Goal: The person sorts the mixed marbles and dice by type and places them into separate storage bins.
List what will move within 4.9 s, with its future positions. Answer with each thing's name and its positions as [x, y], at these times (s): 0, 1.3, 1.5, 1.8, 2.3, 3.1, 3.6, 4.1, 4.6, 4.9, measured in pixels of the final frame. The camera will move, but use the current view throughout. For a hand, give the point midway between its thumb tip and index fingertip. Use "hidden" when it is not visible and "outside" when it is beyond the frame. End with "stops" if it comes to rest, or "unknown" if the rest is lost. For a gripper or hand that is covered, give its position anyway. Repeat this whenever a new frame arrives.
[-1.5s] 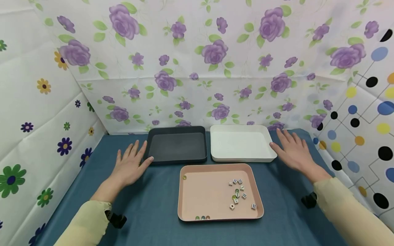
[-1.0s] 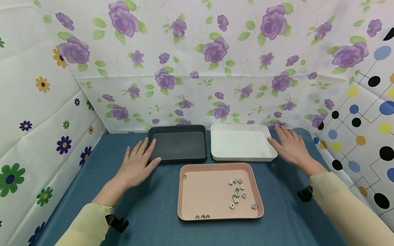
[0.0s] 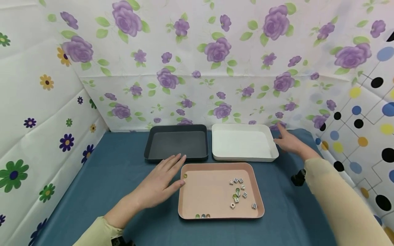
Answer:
small white die: [231, 182] [231, 182] [231, 182] [231, 182] [231, 182] [231, 182] [233, 181] [232, 181] [232, 177] [225, 166]
left hand: [183, 167] [206, 177] [207, 177] [208, 177] [216, 175] [228, 175] [228, 179] [228, 179] [228, 175] [220, 166]
right hand: [270, 130] [269, 138] stops

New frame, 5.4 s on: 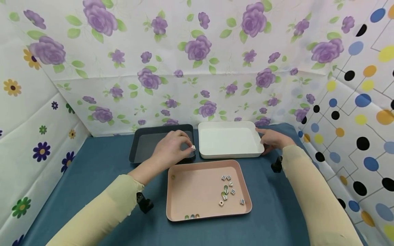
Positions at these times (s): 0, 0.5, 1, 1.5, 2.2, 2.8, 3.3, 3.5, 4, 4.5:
small white die: [193, 147] [177, 139] [172, 138] [170, 143] [172, 150] stops
left hand: [190, 150] [175, 142] [170, 140] [168, 144] [169, 150] [170, 148] [169, 136] [173, 134] [184, 136] [196, 142]

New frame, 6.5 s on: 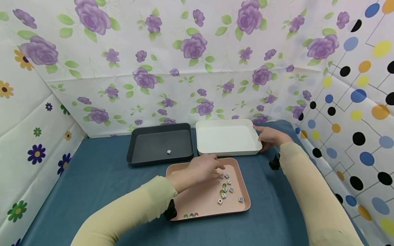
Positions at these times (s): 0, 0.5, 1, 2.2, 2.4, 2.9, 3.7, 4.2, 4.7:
small white die: [222, 176] [222, 176] [222, 176] [222, 172] [222, 168] [217, 156] [191, 140] [177, 136] [166, 136]
left hand: [219, 172] [219, 173] [219, 173] [219, 170] [219, 168] [212, 157] [189, 142] [176, 137] [164, 137]

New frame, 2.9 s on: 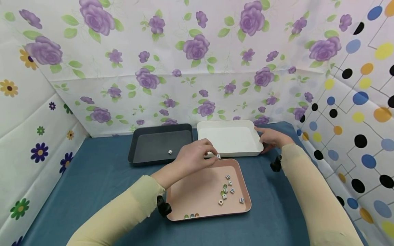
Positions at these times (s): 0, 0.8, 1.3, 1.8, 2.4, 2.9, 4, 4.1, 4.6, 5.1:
small white die: [219, 156] [193, 141] [179, 136] [167, 136] [162, 141] [163, 150] stops
left hand: [213, 157] [191, 142] [177, 138] [166, 137] [160, 142] [161, 150] [161, 145] [162, 143] [177, 143] [193, 154]

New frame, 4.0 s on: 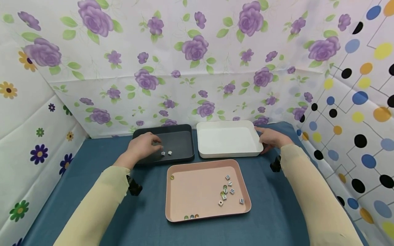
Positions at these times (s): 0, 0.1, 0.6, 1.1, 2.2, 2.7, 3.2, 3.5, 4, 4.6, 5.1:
left hand: [161, 145] [162, 144] [176, 144] [193, 155] [213, 178] [217, 190] [217, 196] stops

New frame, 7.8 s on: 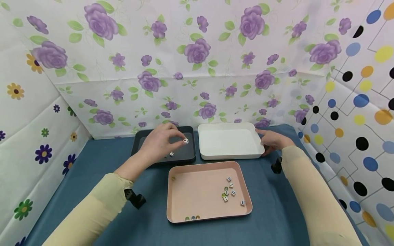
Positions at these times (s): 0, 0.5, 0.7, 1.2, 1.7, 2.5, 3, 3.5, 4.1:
small white die: [186, 141] [174, 135] [169, 135] [160, 136] [160, 144] [160, 151] stops
left hand: [184, 143] [172, 137] [168, 136] [159, 137] [158, 144] [159, 150] [159, 151] [157, 141] [166, 135]

